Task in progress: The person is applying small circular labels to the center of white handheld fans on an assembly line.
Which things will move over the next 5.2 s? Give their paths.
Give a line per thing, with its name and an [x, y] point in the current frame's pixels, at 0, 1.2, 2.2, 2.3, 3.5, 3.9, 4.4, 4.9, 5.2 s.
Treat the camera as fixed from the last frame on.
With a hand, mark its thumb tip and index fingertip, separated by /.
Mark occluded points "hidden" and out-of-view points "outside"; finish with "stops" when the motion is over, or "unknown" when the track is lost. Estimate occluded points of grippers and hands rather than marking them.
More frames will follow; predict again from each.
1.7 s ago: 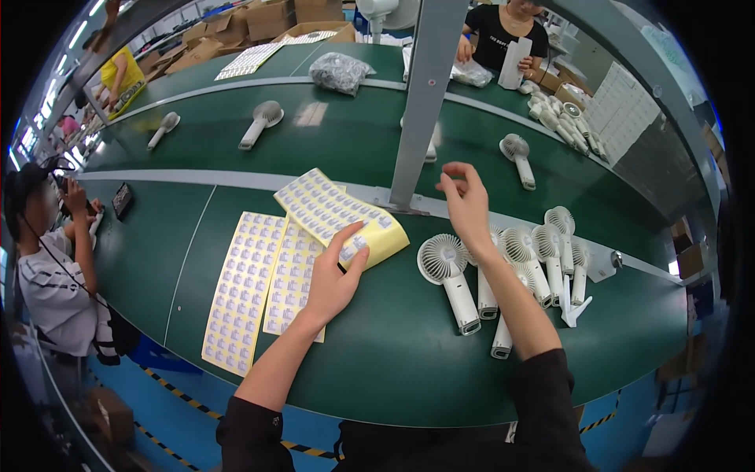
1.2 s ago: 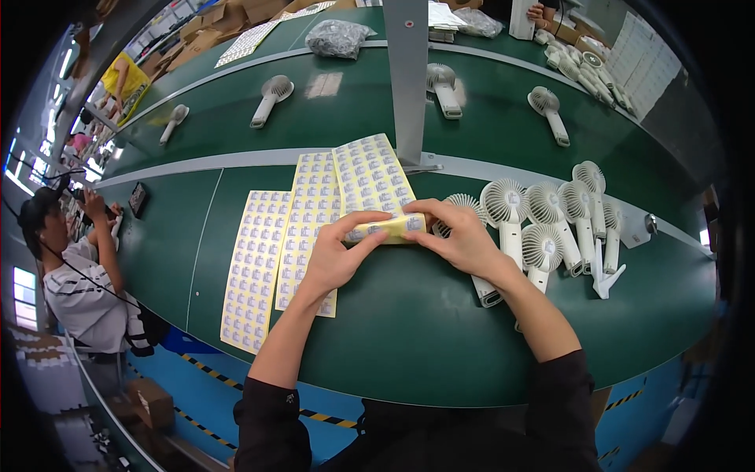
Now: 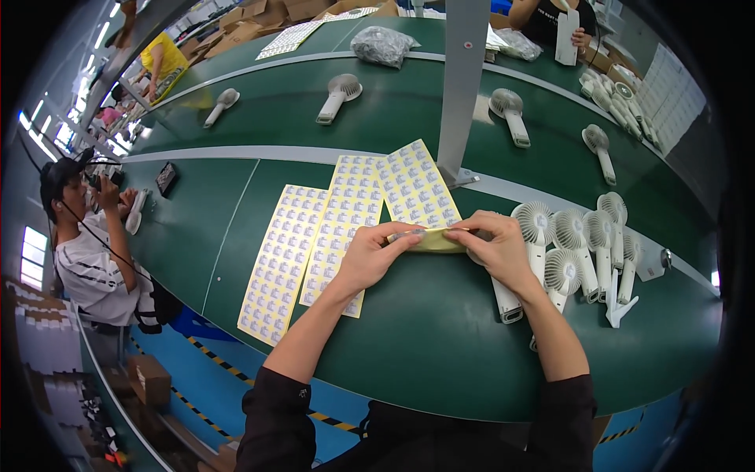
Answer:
yellow-backed label sheet: [419, 196] [390, 177] [388, 185] [393, 190] [427, 208] [427, 205] [410, 201] [414, 201] [417, 205]
white handheld fan: [339, 96] [372, 97] [484, 256] [490, 265] [452, 292] [450, 295] [454, 286] [436, 306] [429, 310]
left hand: [415, 239]/[420, 231] [428, 221]/[431, 210] [401, 218]/[403, 206] [401, 218]/[406, 206] [411, 253]/[422, 241] [405, 245]/[423, 240] [405, 228]/[409, 214] [409, 230]/[412, 213] [418, 236]/[422, 223]
right hand: [453, 236]/[452, 231] [363, 109]/[386, 97] [482, 283]/[473, 268] [485, 286]/[474, 272] [463, 325]/[472, 298] [470, 322]/[476, 294] [454, 319]/[464, 302] [443, 328]/[456, 322] [470, 236]/[473, 222]

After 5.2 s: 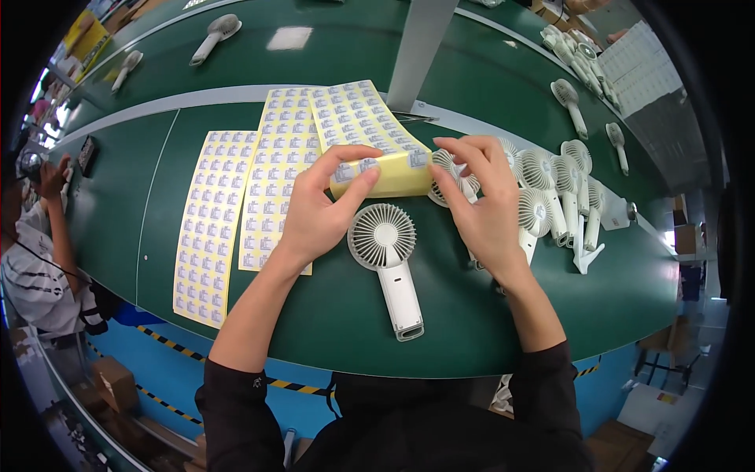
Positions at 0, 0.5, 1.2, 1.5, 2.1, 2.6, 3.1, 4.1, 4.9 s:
yellow-backed label sheet: [369, 136] [345, 131] [346, 131] [346, 131] [324, 117] [324, 124] [341, 125] [350, 135] [351, 134]
white handheld fan: [390, 262] [390, 262] [390, 262] [390, 262] [425, 222] [447, 41] [543, 54] stops
left hand: [372, 173]/[376, 157] [388, 188]/[378, 145] unknown
right hand: [436, 172]/[439, 155] [394, 235]/[398, 226] [392, 237]/[396, 228] [393, 231]/[404, 224] [442, 260]/[463, 235] [449, 50]/[440, 60] [416, 130]/[415, 120] [353, 227]/[357, 175] [356, 223]/[356, 177]

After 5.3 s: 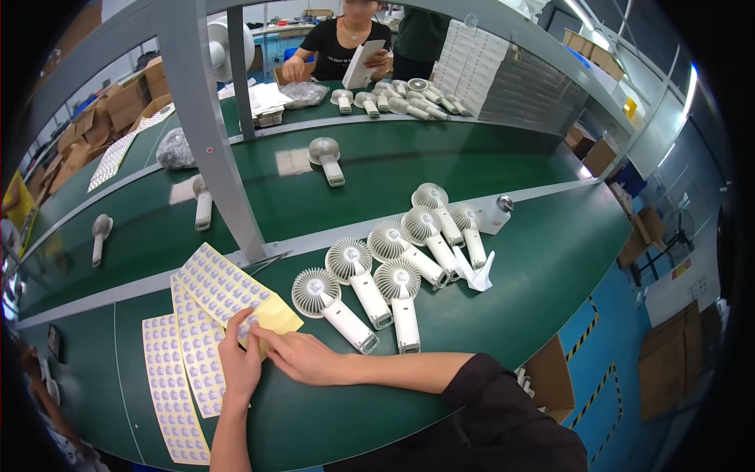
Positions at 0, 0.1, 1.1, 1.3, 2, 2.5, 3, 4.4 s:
white handheld fan: [203, 201] [203, 201] [203, 201] [203, 201] [203, 201] [203, 201] [203, 201] [326, 248]

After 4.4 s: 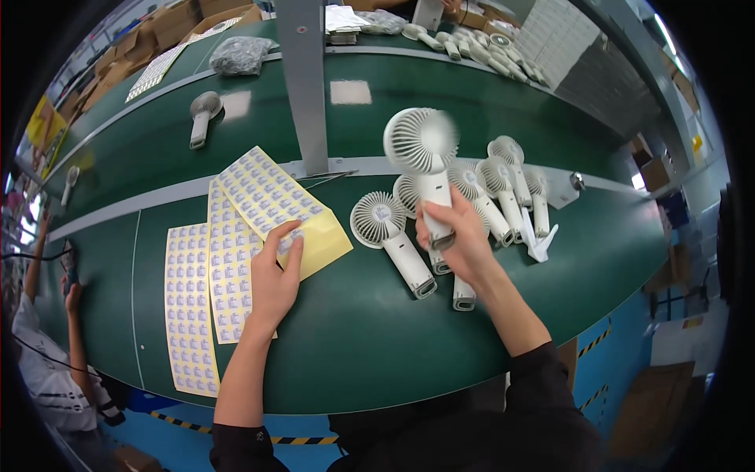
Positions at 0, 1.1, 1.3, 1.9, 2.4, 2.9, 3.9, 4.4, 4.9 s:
yellow-backed label sheet: [282, 209] [297, 195] [291, 195] [302, 203] [288, 196] [264, 199] [283, 204] stops
white handheld fan: [428, 169] [326, 264] [325, 261] [320, 273] [323, 262] [324, 267] [333, 300] stops
left hand: [298, 242]/[298, 225] [348, 293]/[337, 262] [332, 271]/[312, 244] [347, 286]/[338, 253] [273, 257]/[288, 219] [255, 223]/[242, 200] [310, 242]/[309, 223] [304, 237]/[303, 219] [304, 236]/[304, 221]
right hand: [429, 201]/[424, 188] [339, 308]/[330, 283] [333, 309]/[335, 285] [341, 314]/[324, 295] [337, 303]/[335, 281] [345, 296]/[352, 272] [321, 234]/[322, 224] [327, 274]/[330, 265] [325, 274]/[329, 266]

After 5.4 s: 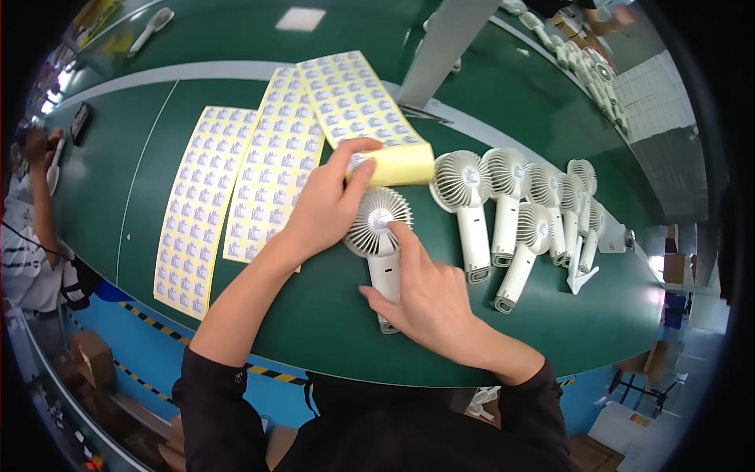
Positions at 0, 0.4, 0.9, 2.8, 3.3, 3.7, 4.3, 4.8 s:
yellow-backed label sheet: [365, 117] [336, 112] [338, 109] [346, 107] [358, 115] stops
white handheld fan: [382, 249] [493, 90] hidden [486, 66] stops
white handheld fan: [399, 32] [399, 32] [399, 32] [383, 226] [367, 256] stops
left hand: [366, 163]/[372, 147] [341, 146]/[349, 135] [354, 153]/[361, 140] [337, 138]/[337, 116] [378, 178]/[384, 156] [380, 173]/[383, 147] stops
right hand: [371, 287]/[401, 228] [499, 122]/[518, 118] [462, 48]/[473, 53] [386, 253]/[383, 244] [386, 176]/[390, 164] [371, 217]/[378, 210] stops

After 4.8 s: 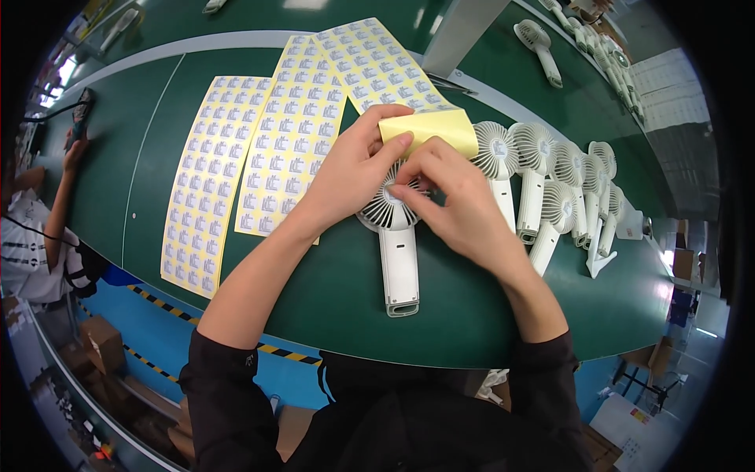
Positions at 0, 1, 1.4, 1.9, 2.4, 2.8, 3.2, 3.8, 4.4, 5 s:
yellow-backed label sheet: [389, 84] [376, 79] [373, 81] [358, 74] [339, 77] [352, 72] [358, 81] [371, 80] [361, 63] [373, 79]
white handheld fan: [396, 229] [523, 70] [553, 50] stops
white handheld fan: [216, 5] [216, 5] [216, 5] [216, 5] outside outside outside [537, 105] [427, 157] [409, 220]
left hand: [407, 139]/[410, 119] [381, 118]/[388, 106] [384, 121]/[390, 109] [382, 116]/[386, 103] [373, 122]/[375, 111] [371, 118]/[376, 107] [373, 121]/[376, 111] [362, 113]/[370, 106] [334, 98]/[353, 84] [384, 139]/[387, 101]
right hand: [398, 193]/[408, 179] [535, 78]/[544, 87] [495, 47]/[492, 44] [355, 60]/[371, 75] [270, 3]/outside outside [392, 45]/[391, 47] [506, 142]/[479, 124] [419, 195]/[419, 184] [594, 265]/[601, 260]

